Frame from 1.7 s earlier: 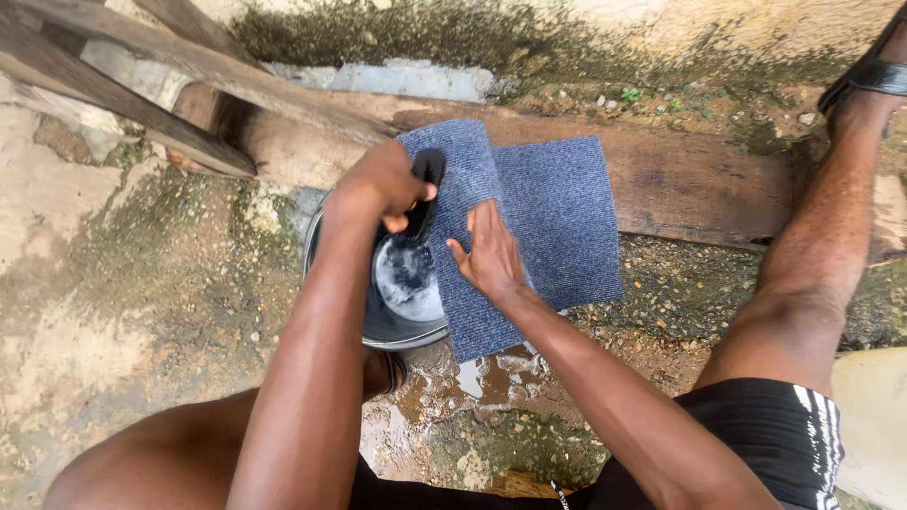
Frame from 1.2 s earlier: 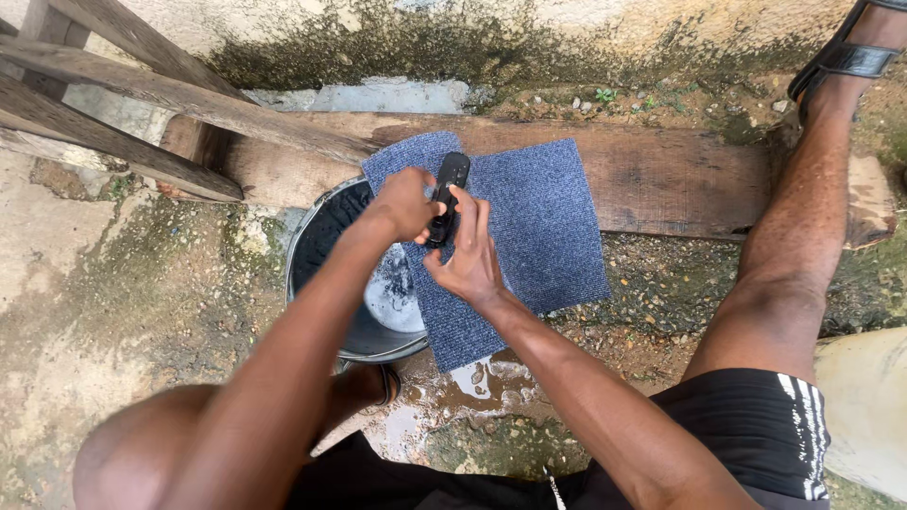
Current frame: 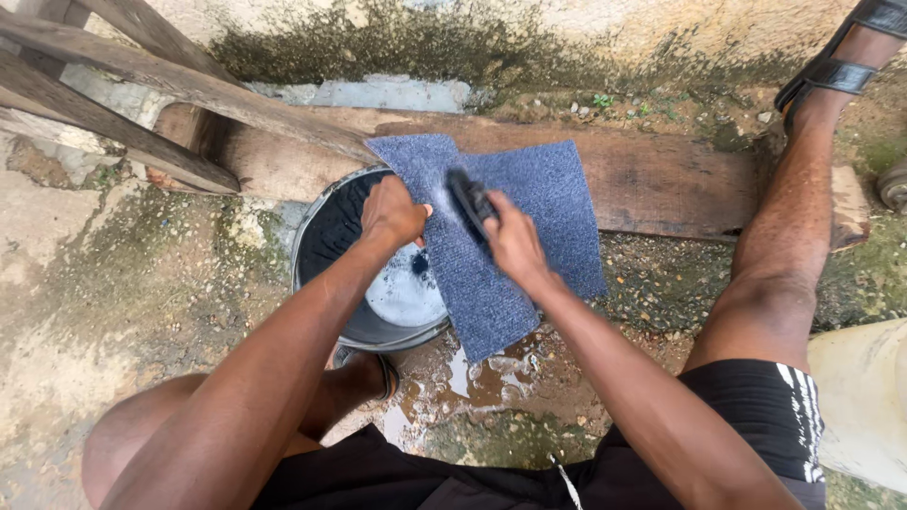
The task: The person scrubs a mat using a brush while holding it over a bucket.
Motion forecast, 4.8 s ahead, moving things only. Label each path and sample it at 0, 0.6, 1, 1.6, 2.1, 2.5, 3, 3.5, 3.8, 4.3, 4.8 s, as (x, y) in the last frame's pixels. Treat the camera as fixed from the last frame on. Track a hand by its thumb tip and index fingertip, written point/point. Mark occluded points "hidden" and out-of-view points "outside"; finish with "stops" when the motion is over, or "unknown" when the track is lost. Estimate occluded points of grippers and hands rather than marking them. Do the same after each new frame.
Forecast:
black scrub brush: (472, 203) (481, 202) (463, 232) (461, 250) (475, 233) (462, 235) (455, 258) (467, 235) (448, 229) (446, 220) (469, 252)
left hand: (426, 205)/(411, 219) (426, 210)/(408, 216) (423, 205)/(406, 211) (420, 203)/(409, 222) (428, 205)/(419, 225) (425, 205)/(416, 226) (425, 203)/(417, 226) (423, 204)/(415, 226) (424, 208)/(414, 229) (420, 211)/(409, 229) (442, 210)/(429, 229)
right hand: (490, 218)/(482, 192) (502, 218)/(491, 176) (487, 258)/(484, 214) (495, 272)/(483, 238) (500, 257)/(498, 224) (494, 255)/(488, 234) (492, 280)/(479, 252) (505, 259)/(488, 213) (475, 247)/(471, 206) (480, 239)/(468, 198) (504, 275)/(490, 224)

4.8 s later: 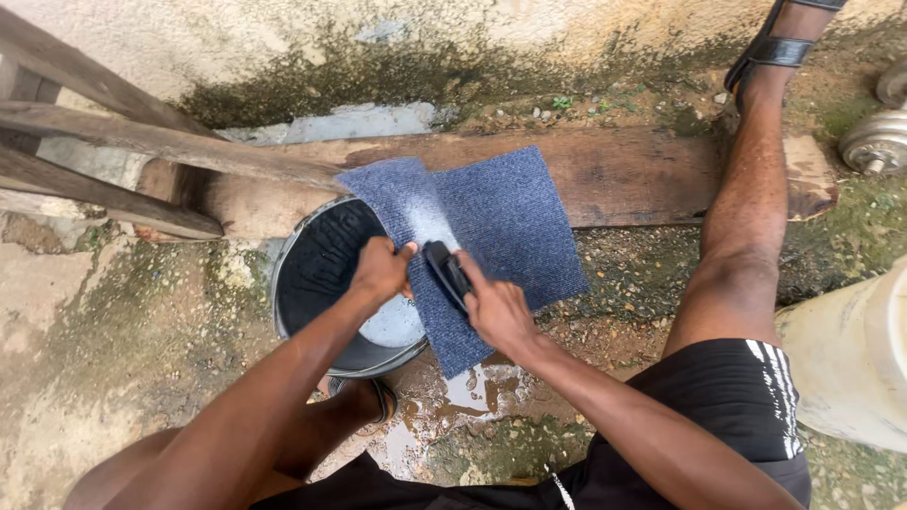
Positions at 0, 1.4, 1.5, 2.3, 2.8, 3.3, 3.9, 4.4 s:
black scrub brush: (449, 276) (466, 256) (471, 258) (484, 257) (451, 258) (460, 252) (460, 256) (452, 274)
left hand: (418, 239)/(408, 259) (413, 243)/(391, 253) (413, 243)/(389, 251) (411, 246)/(388, 264) (410, 245)/(390, 260) (405, 244)/(382, 262) (406, 244)/(386, 259) (398, 236)/(381, 259)
right hand: (486, 293)/(466, 246) (465, 285)/(483, 224) (457, 278)/(479, 218) (481, 272)/(497, 225) (463, 288)/(479, 231) (469, 273)/(482, 236) (470, 277)/(479, 251) (484, 292)/(479, 279)

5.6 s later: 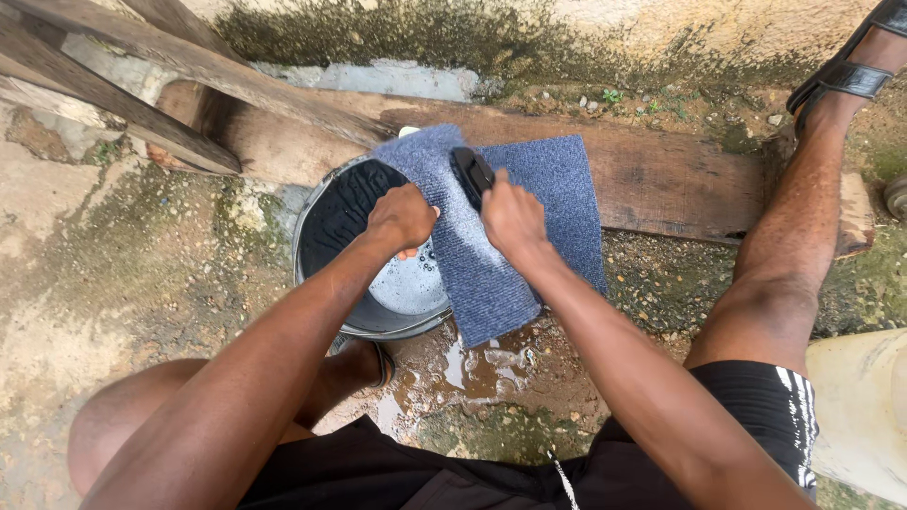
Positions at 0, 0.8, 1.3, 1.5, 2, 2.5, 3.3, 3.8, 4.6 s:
black scrub brush: (475, 180) (510, 226) (478, 175) (498, 244) (479, 222) (491, 209) (485, 191) (472, 171) (489, 203)
left hand: (436, 208)/(416, 232) (440, 211)/(416, 225) (452, 215)/(424, 238) (454, 210)/(429, 232) (449, 183)/(423, 201) (461, 186)/(438, 185) (446, 196)/(426, 210) (440, 203)/(415, 222) (441, 201)/(422, 216)
right hand: (489, 190)/(501, 188) (532, 241)/(532, 236) (495, 186)/(504, 183) (529, 262)/(532, 260) (497, 244)/(492, 184) (513, 225)/(499, 175) (500, 188)/(484, 160) (487, 170)/(468, 134) (509, 196)/(490, 158)

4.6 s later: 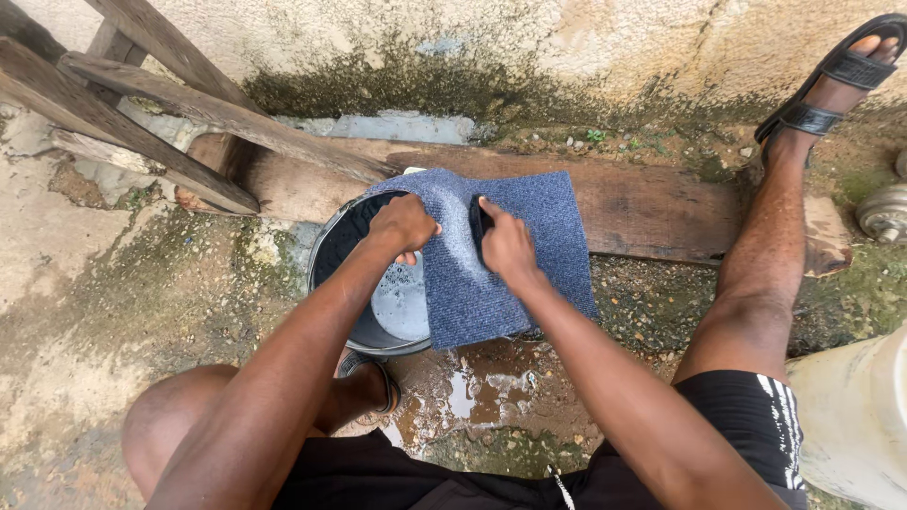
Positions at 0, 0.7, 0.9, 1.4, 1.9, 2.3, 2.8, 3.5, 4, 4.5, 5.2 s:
black scrub brush: (482, 229) (472, 256) (454, 268) (453, 248) (469, 253) (460, 282) (486, 229) (481, 255) (496, 229) (494, 234) (478, 225)
left hand: (438, 228)/(420, 242) (436, 225)/(416, 246) (434, 217)/(421, 242) (423, 223)/(409, 243) (421, 239)/(409, 236) (415, 239)/(409, 230) (416, 238)/(411, 229) (440, 238)/(419, 241) (474, 189)/(456, 206) (423, 228)/(410, 241) (433, 228)/(413, 241)
right hand: (500, 224)/(482, 189) (489, 272)/(477, 227) (472, 288)/(453, 242) (468, 269)/(453, 218) (503, 255)/(460, 235) (488, 276)/(429, 284) (505, 233)/(470, 212) (502, 267)/(473, 235) (494, 232)/(503, 193) (486, 239)/(492, 204) (486, 246)/(489, 210)

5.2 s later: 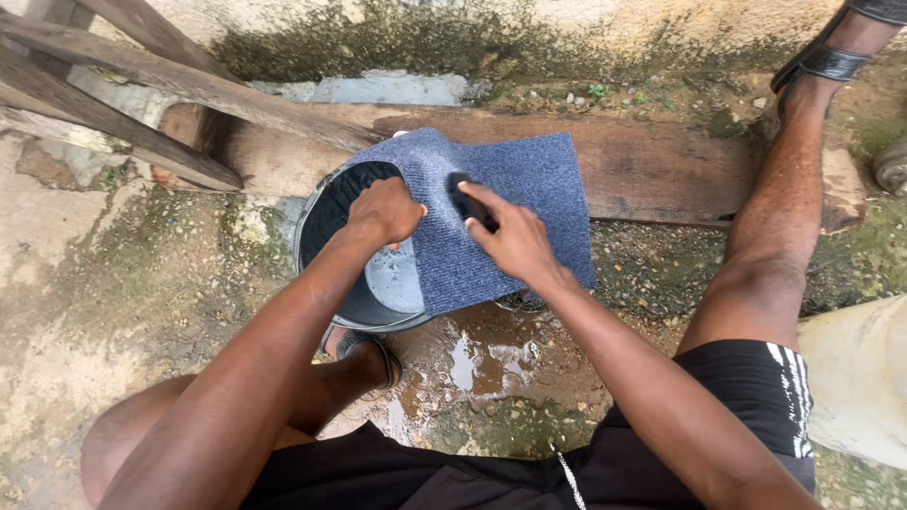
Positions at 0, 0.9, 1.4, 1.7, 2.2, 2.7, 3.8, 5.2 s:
black scrub brush: (473, 203) (471, 201) (475, 213) (479, 217) (469, 215) (456, 224) (454, 228) (440, 238)
left hand: (425, 207)/(405, 222) (422, 215)/(399, 242) (420, 218)/(400, 238) (421, 219)/(398, 240) (415, 221)/(394, 239) (418, 222)/(395, 243) (418, 222)/(397, 245) (413, 200)/(407, 200)
right hand: (482, 225)/(485, 185) (469, 215)/(476, 178) (469, 235)/(467, 191) (477, 236)/(482, 193) (464, 248)/(448, 206) (462, 257)/(443, 215) (460, 257)/(437, 223) (458, 257)/(433, 218)

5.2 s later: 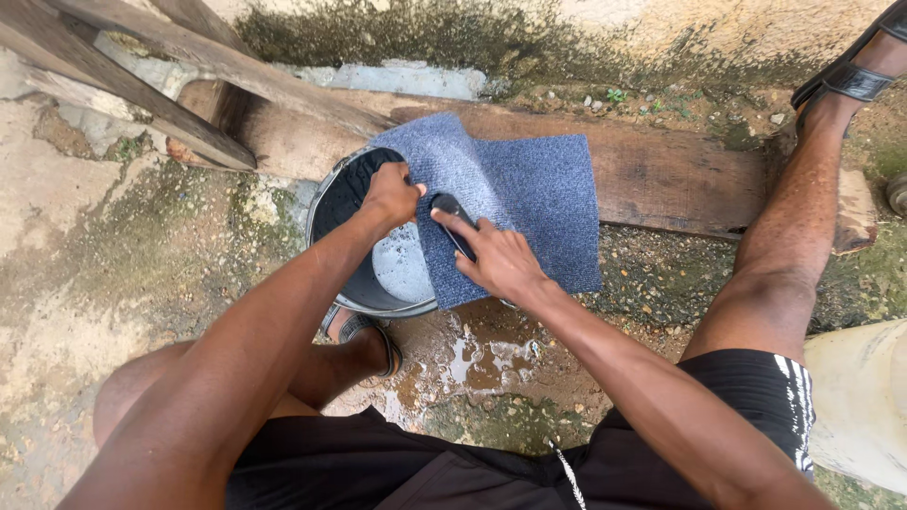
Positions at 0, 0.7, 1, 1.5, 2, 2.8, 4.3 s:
blue ribbed mat: (496, 210) (502, 208) (501, 214) (500, 204) (500, 196) (513, 191) (513, 179)
black scrub brush: (453, 224) (484, 182) (523, 200) (588, 210) (579, 219) (614, 182) (504, 198)
left hand: (429, 184)/(422, 184) (428, 195)/(413, 194) (431, 192)/(416, 185) (441, 177)/(428, 158) (453, 169)/(447, 157) (435, 152)/(420, 128) (471, 180)/(457, 182)
right hand: (469, 244)/(448, 202) (486, 203)/(501, 167) (517, 220)/(538, 188) (585, 199)/(585, 219) (576, 207)/(572, 219) (603, 170)/(605, 186) (499, 214)/(515, 193)

